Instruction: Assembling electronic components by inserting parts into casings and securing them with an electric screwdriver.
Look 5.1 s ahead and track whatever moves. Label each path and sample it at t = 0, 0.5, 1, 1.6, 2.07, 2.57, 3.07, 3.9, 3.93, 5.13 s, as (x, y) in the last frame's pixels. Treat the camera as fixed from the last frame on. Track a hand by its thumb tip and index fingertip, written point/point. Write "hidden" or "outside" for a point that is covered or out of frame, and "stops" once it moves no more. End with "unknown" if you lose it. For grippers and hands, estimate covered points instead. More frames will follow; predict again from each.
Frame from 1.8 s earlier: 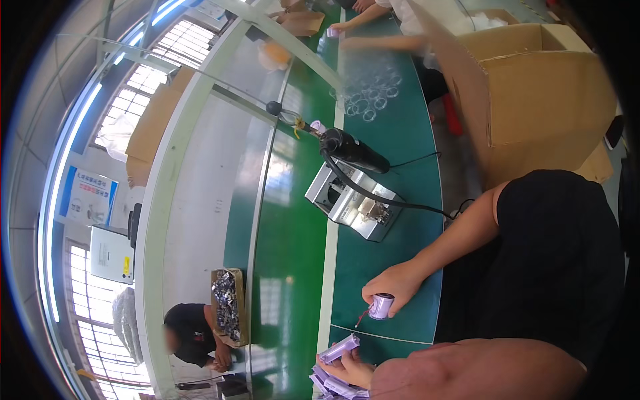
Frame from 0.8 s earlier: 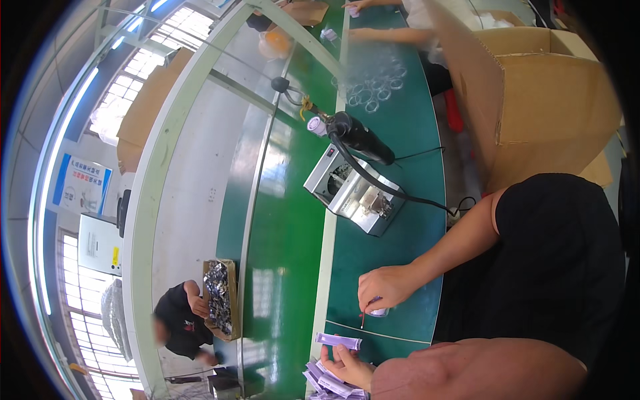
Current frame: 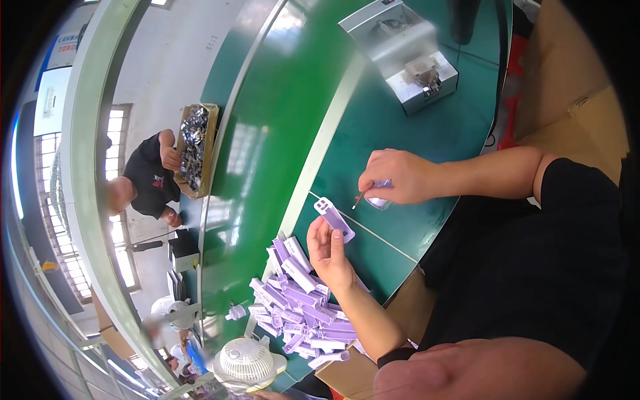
purple cylindrical head with wires: (379, 197) (379, 198) (379, 195) (392, 198) stops
purple plastic handle casing: (334, 219) (321, 223) (331, 220) (346, 216) (373, 207) (377, 202) (368, 197) (372, 186) (372, 186) hidden
black electric screwdriver: (462, 18) (462, 18) (462, 18) (462, 18) (462, 18) (462, 18) outside outside outside (227, 168)
left hand: (336, 230)/(319, 217) (326, 228)/(296, 220) (342, 220)/(299, 222) (364, 217)/(309, 216) (387, 210)/(344, 201) (390, 207)/(355, 188) (366, 202)/(356, 178) (385, 195)/(359, 171) (385, 194)/(359, 170) (384, 205)/(364, 173)
right hand: (372, 195)/(368, 191) (371, 196)/(371, 192) (372, 197)/(373, 193) (386, 211)/(380, 198) (403, 217)/(383, 191) (463, 101)/(482, 70) outside (477, 3)/outside outside (274, 227)/(251, 197)

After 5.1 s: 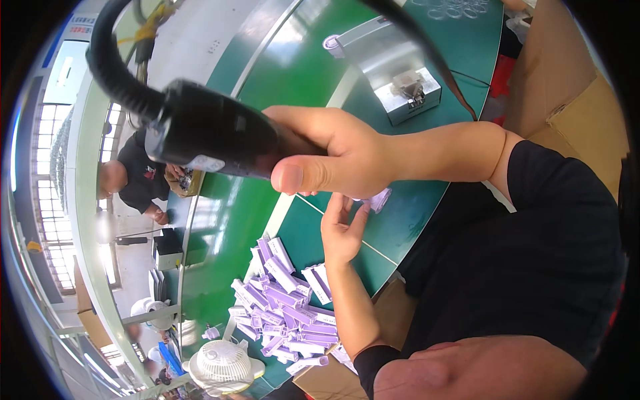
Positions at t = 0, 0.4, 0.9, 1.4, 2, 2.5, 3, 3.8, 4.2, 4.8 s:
purple cylindrical head with wires: (379, 200) (375, 203) (357, 208) (341, 223) (345, 222) (353, 227) (290, 201) (245, 166) (223, 190) (223, 190)
purple plastic handle casing: hidden hidden (344, 202) (343, 198) (346, 199) (342, 223) (283, 199) (242, 147) (221, 168) (221, 168)
black electric screwdriver: (235, 137) (247, 144) (235, 157) (264, 216) (244, 249) (402, 94) (457, 48) (465, 45) (456, 40) (422, 24)
left hand: (367, 208)/(350, 176) (367, 206)/(349, 173) (371, 207)/(358, 182) (383, 198)/(356, 173) (384, 197)/(357, 172) (380, 200)/(353, 178) (321, 189)/(296, 189) (254, 169)/(246, 178) (341, 245)/(310, 232) (339, 266)/(316, 244)
right hand: (272, 181)/(250, 170) (283, 186)/(265, 166) (295, 191)/(267, 167) (352, 160)/(281, 130) (351, 169)/(279, 135) unknown

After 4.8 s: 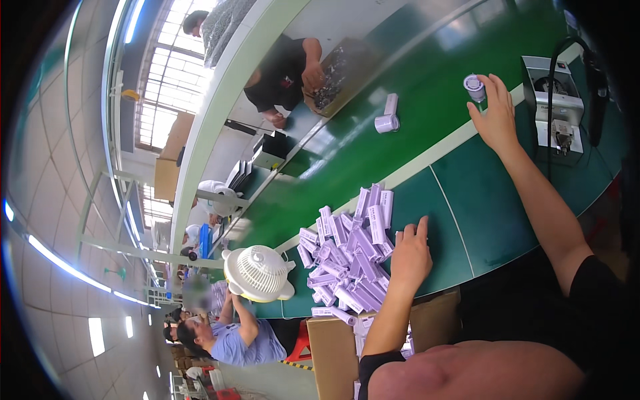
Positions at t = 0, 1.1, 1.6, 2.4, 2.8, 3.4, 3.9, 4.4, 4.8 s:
purple cylindrical head with wires: (474, 87) (455, 97) (450, 195) (483, 191) (487, 197) (491, 193) (488, 192) (483, 195) (473, 229)
purple plastic handle casing: hidden (457, 210) (433, 198) (431, 189) (435, 193) (440, 199) (450, 205) (448, 203) (451, 196)
left hand: (427, 247)/(423, 216) (464, 197)/(454, 180) (432, 188)/(419, 177) (417, 191)/(409, 180) (419, 192)/(413, 182) (422, 192)/(414, 178) (441, 203)/(442, 190) (440, 199)/(439, 188) (447, 180)/(446, 172)
right hand: (475, 104)/(480, 76) (462, 95)/(458, 72) (486, 193)/(476, 170) (478, 190)/(473, 178) (477, 197)/(474, 190) (475, 192)/(475, 188) (475, 194)/(475, 189) (475, 189)/(474, 185) (476, 170)/(475, 164)

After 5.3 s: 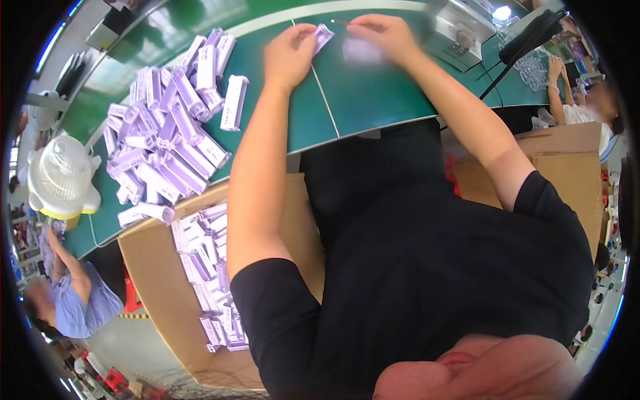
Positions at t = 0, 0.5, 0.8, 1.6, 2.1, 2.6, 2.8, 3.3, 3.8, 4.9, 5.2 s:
black electric screwdriver: (530, 39) (530, 39) (530, 39) (530, 39) (530, 39) (530, 39) (530, 39) (530, 39) (557, 48) hidden hidden
purple cylindrical head with wires: (362, 48) (363, 64) (362, 59) (356, 65) (368, 64) (368, 71) (370, 72) (385, 41) (384, 51) stops
purple plastic handle casing: (320, 38) (299, 44) (297, 52) (312, 57) (326, 59) (363, 48) (374, 46) (372, 27) (378, 28) (386, 34) (384, 35)
left hand: (315, 34)/(316, 28) (307, 50)/(295, 36) (301, 62)/(294, 45) (313, 64)/(309, 43) (331, 67)/(317, 47) (366, 61)/(368, 28) (380, 58)/(390, 27) (394, 35)/(396, 39) (384, 21)/(387, 40) (382, 14)/(395, 35) (382, 14)/(396, 38)
right hand: (353, 28)/(351, 25) (356, 49)/(353, 44) (354, 47)/(353, 44) (351, 59)/(351, 56) (374, 76)/(361, 50) (373, 89)/(369, 60) (374, 91)/(371, 58) (495, 66)/(527, 70) (560, 54)/(551, 44) unknown

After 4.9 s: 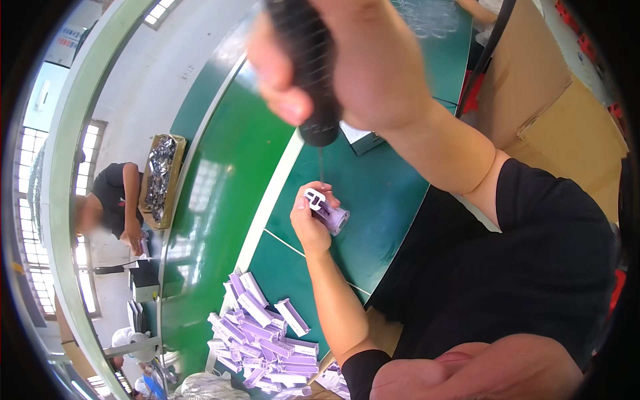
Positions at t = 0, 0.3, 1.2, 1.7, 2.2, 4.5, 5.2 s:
black electric screwdriver: (305, 60) (210, 84) (156, 118) (203, 163) (215, 162) (405, 43) (405, 43)
purple cylindrical head with wires: (335, 219) (332, 223) (361, 209) (367, 205) (362, 202) (220, 192) (214, 188)
purple plastic handle casing: (318, 202) (317, 205) (327, 201) (337, 203) (338, 201) (212, 171) (210, 174)
left hand: (299, 197)/(324, 185) (299, 196)/(327, 186) (292, 199)/(321, 190) (289, 206)/(314, 192) (290, 208)/(314, 194) (230, 187)/(203, 209) (303, 107)/(268, 101)
right hand: outside/(220, 18) (136, 45)/(184, 110) (130, 153)/(165, 161) (208, 192)/(211, 183) (217, 191)/(215, 184) (402, 131)/(410, 110) (366, 200)/(361, 189)

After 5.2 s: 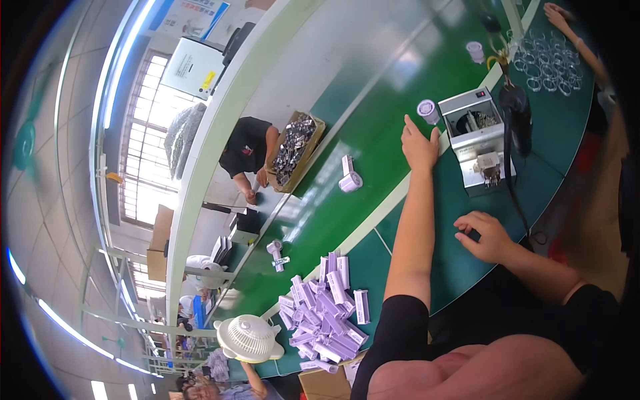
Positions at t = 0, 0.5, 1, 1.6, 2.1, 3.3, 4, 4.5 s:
purple cylindrical head with wires: (428, 111) (420, 119) (417, 132) (425, 233) (428, 235) (443, 232) (454, 230) (457, 234)
purple plastic handle casing: (362, 307) (362, 307) (362, 307) (362, 307) (362, 293) (434, 229) (455, 226) (461, 220)
left hand: (435, 131)/(405, 116) (429, 127)/(411, 121) (425, 135)/(405, 131) (443, 270)/(430, 244) (375, 304)/(362, 295) (409, 258)/(411, 248) (422, 253)/(421, 235) (426, 248)/(416, 235)
right hand: (461, 236)/(460, 226) (458, 235)/(457, 225) (458, 235)/(457, 227) (450, 249)/(442, 220) (441, 249)/(433, 235) (436, 249)/(436, 246) (452, 248)/(434, 230) (447, 256)/(439, 230)

